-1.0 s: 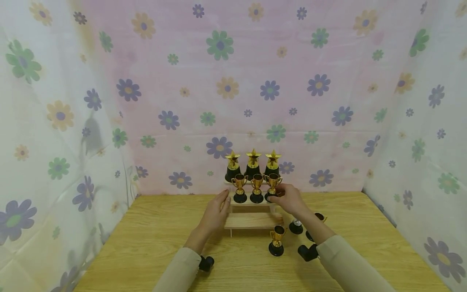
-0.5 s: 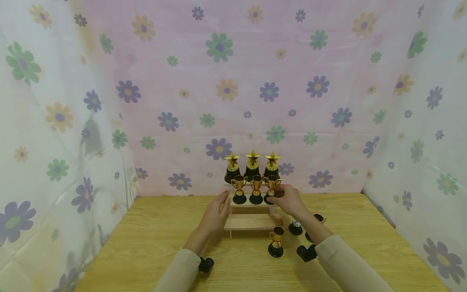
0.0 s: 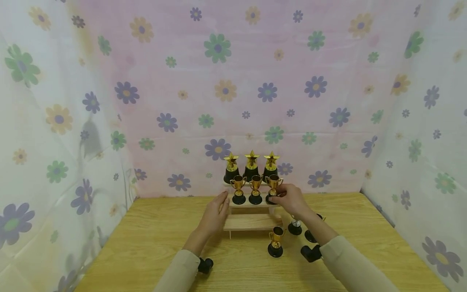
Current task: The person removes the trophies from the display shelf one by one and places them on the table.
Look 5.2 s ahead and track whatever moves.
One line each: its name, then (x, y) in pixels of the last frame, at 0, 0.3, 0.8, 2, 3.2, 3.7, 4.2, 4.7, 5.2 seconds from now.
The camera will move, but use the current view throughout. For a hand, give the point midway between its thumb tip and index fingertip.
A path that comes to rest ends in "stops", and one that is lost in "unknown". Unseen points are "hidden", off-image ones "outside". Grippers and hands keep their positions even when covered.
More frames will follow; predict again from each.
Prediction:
small gold cup trophy: (273, 189) (274, 189) (277, 190) (292, 201) (297, 219) (297, 223) (295, 228) (293, 228) (291, 228)
right hand: (266, 197) (268, 197) (270, 199) (283, 210) (290, 227) (290, 232) (288, 236) (286, 237) (283, 237)

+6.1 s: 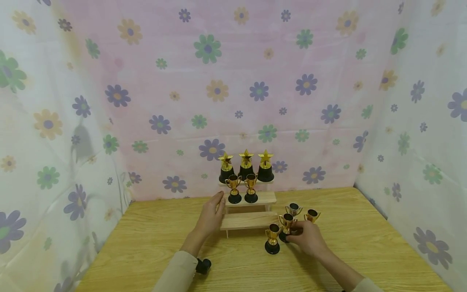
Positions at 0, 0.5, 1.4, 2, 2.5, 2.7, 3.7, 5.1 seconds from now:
right hand: (283, 234) (292, 237) (294, 220) (271, 201) (257, 193) (254, 191) (247, 193) (248, 193)

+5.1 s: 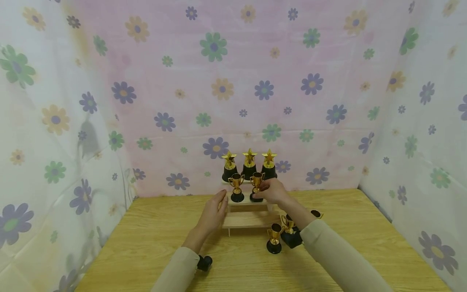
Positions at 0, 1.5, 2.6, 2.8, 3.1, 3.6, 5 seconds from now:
small gold cup trophy: (257, 187) (275, 188) (290, 197) (293, 200) (300, 203) (309, 212) (310, 233)
right hand: (251, 192) (267, 196) (282, 207) (285, 208) (290, 212) (300, 222) (301, 240)

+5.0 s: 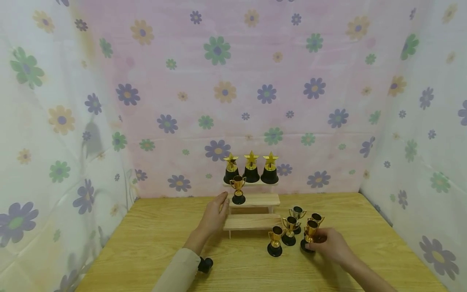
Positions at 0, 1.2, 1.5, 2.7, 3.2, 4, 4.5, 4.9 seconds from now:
right hand: (302, 243) (303, 248) (312, 246) (297, 210) (274, 202) (246, 194) (239, 195) (236, 195)

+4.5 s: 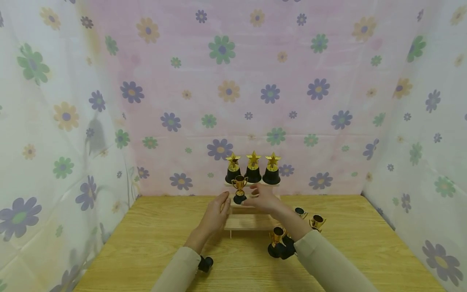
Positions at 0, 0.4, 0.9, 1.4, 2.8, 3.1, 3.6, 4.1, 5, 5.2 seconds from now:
small gold cup trophy: (239, 190) (239, 190) (239, 190) (239, 190) (246, 189) (249, 189) (260, 189) (266, 192) (284, 198) (287, 201)
right hand: (241, 195) (237, 195) (235, 196) (234, 195) (239, 194) (242, 196) (253, 197) (259, 200) (276, 207) (279, 209)

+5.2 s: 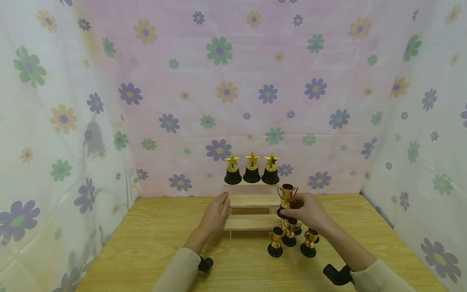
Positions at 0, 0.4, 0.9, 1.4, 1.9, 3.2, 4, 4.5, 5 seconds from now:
small gold cup trophy: (286, 200) (290, 207) (294, 218) (295, 236) (292, 251) (291, 256) stops
right hand: (278, 209) (282, 217) (286, 228) (288, 245) (284, 258) (290, 264) (310, 238) (303, 204) (296, 193)

